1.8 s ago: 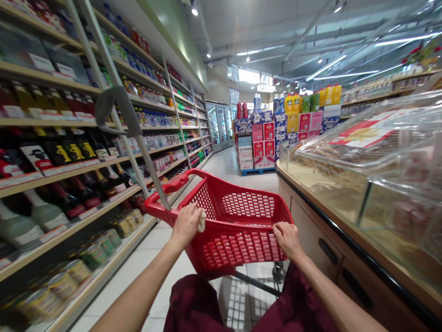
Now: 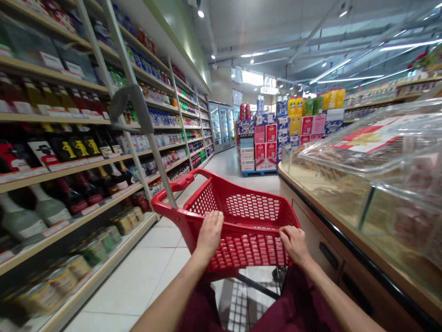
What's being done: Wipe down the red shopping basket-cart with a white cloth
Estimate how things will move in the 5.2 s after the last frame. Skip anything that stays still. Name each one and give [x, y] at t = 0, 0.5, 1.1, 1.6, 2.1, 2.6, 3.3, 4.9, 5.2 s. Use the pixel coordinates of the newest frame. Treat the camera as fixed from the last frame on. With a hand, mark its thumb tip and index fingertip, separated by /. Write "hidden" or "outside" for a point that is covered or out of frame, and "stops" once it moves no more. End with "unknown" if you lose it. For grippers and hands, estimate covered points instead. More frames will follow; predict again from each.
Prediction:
white cloth: hidden hidden [198, 209] [203, 211] [215, 215] [233, 221] [250, 227] hidden [278, 227]
left hand: [212, 223]/[219, 213] [217, 223]/[223, 213] [200, 215]/[204, 206] [202, 217]/[206, 207] [210, 219]/[213, 210] [223, 222]/[227, 210] [216, 224]/[217, 215] [217, 229]/[219, 216] [217, 231]/[219, 215]
right hand: [282, 231]/[279, 235] [283, 230]/[280, 234] [284, 229]/[282, 234] [283, 230]/[281, 234] [284, 230]/[282, 234] [284, 230]/[282, 234] [259, 230]/[249, 221] unknown

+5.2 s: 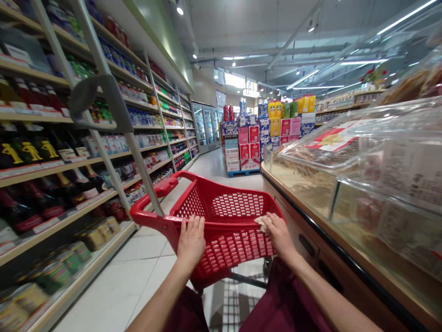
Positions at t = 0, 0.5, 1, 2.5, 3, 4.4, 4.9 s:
white cloth: [261, 224] [277, 220] [272, 220] [260, 218] [272, 220] [172, 225] [141, 150]
left hand: [201, 235]/[203, 217] [204, 236]/[205, 217] [209, 237]/[208, 217] [210, 238]/[210, 217] [210, 238]/[210, 217] [164, 233]/[166, 213] [162, 236]/[169, 213]
right hand: [270, 229]/[261, 220] [274, 225]/[267, 217] [270, 225]/[262, 215] [267, 226]/[259, 217] [270, 225]/[262, 216] [178, 227]/[173, 213] [147, 171]/[133, 158]

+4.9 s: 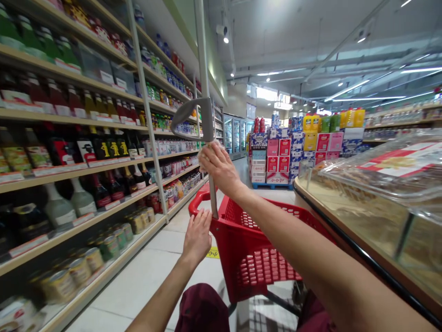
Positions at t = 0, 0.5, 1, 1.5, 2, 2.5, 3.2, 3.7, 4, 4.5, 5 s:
white cloth: [206, 157] [211, 169] [220, 229] [233, 250] [251, 260] [264, 246] [293, 266] [306, 249] [317, 271] [314, 254] [287, 245]
left hand: [206, 233]/[212, 213] [206, 234]/[213, 213] [203, 233]/[213, 215] [212, 231]/[219, 212] [231, 229]/[237, 219] [246, 242]/[251, 225] [248, 246]/[253, 226] stops
right hand: [208, 174]/[199, 163] [212, 187]/[203, 178] [221, 242]/[213, 234] [233, 261]/[226, 253] [250, 262]/[243, 255] [271, 258]/[264, 247] [297, 269]/[288, 257] [317, 264]/[306, 250] [327, 274]/[315, 257] [324, 267]/[314, 249] [298, 261]/[289, 248]

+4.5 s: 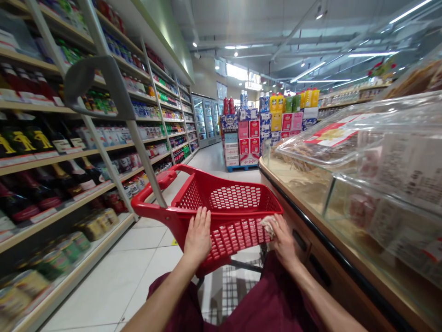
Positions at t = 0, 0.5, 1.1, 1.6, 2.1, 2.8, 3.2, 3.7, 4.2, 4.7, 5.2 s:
white cloth: [267, 225] [243, 223] [237, 241] [224, 237] [206, 226] [198, 239] [190, 245] [167, 225] [173, 220] [207, 239] [226, 238]
left hand: [207, 234]/[209, 212] [207, 235]/[208, 212] [205, 236]/[209, 213] [206, 235]/[209, 213] [192, 233]/[196, 211] [158, 222]/[159, 202] [156, 225]/[160, 204] [156, 225]/[162, 204] [151, 224]/[161, 205] [157, 228]/[163, 207] [193, 223]/[198, 207]
right hand: [275, 234]/[267, 221] [252, 234]/[245, 225] [238, 244]/[230, 236] [229, 242]/[221, 235] [215, 239]/[207, 232] [202, 244]/[194, 239] [192, 245]/[185, 241] [175, 239]/[167, 232] [177, 236]/[170, 229] [206, 241]/[200, 237] [229, 239]/[223, 234]

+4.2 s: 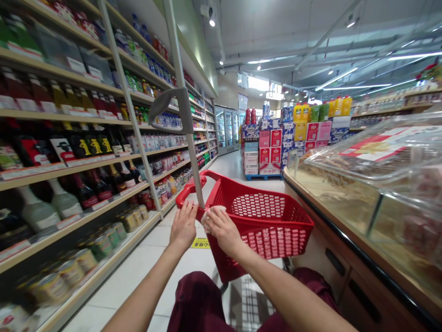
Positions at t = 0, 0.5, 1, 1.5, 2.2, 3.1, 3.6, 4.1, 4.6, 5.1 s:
white cloth: [208, 220] [236, 243] [255, 245] [271, 232] [293, 244] [274, 223] [291, 223] [297, 224] [288, 224] [276, 225]
left hand: [190, 222]/[197, 206] [195, 226]/[200, 208] [225, 226]/[228, 211] [236, 232]/[239, 215] [239, 233]/[243, 217] [234, 236]/[238, 218] [233, 238]/[238, 218] [231, 239]/[236, 219] [232, 240]/[236, 219] [234, 242]/[236, 219]
right hand: [211, 236]/[205, 228] [236, 245]/[229, 241] [258, 247]/[251, 241] [279, 242]/[271, 232] [301, 248]/[290, 236] [288, 230]/[277, 219] [297, 229]/[286, 220] [298, 228]/[286, 219] [291, 227]/[282, 220] [285, 228]/[276, 220]

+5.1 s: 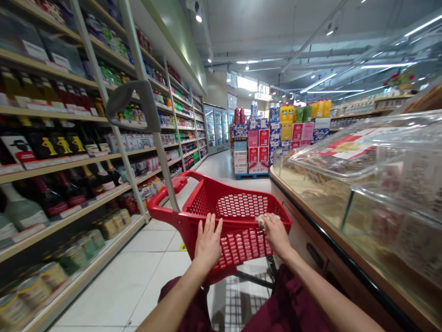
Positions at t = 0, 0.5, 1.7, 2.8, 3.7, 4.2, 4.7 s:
white cloth: [261, 222] [246, 223] [261, 222] [254, 223] [257, 222] [275, 220] [272, 217]
right hand: [269, 225]/[262, 217] [257, 225]/[250, 218] [266, 225]/[258, 218] [263, 226]/[254, 217] [272, 230]/[261, 219] [280, 227]/[268, 216] [276, 224]/[266, 214]

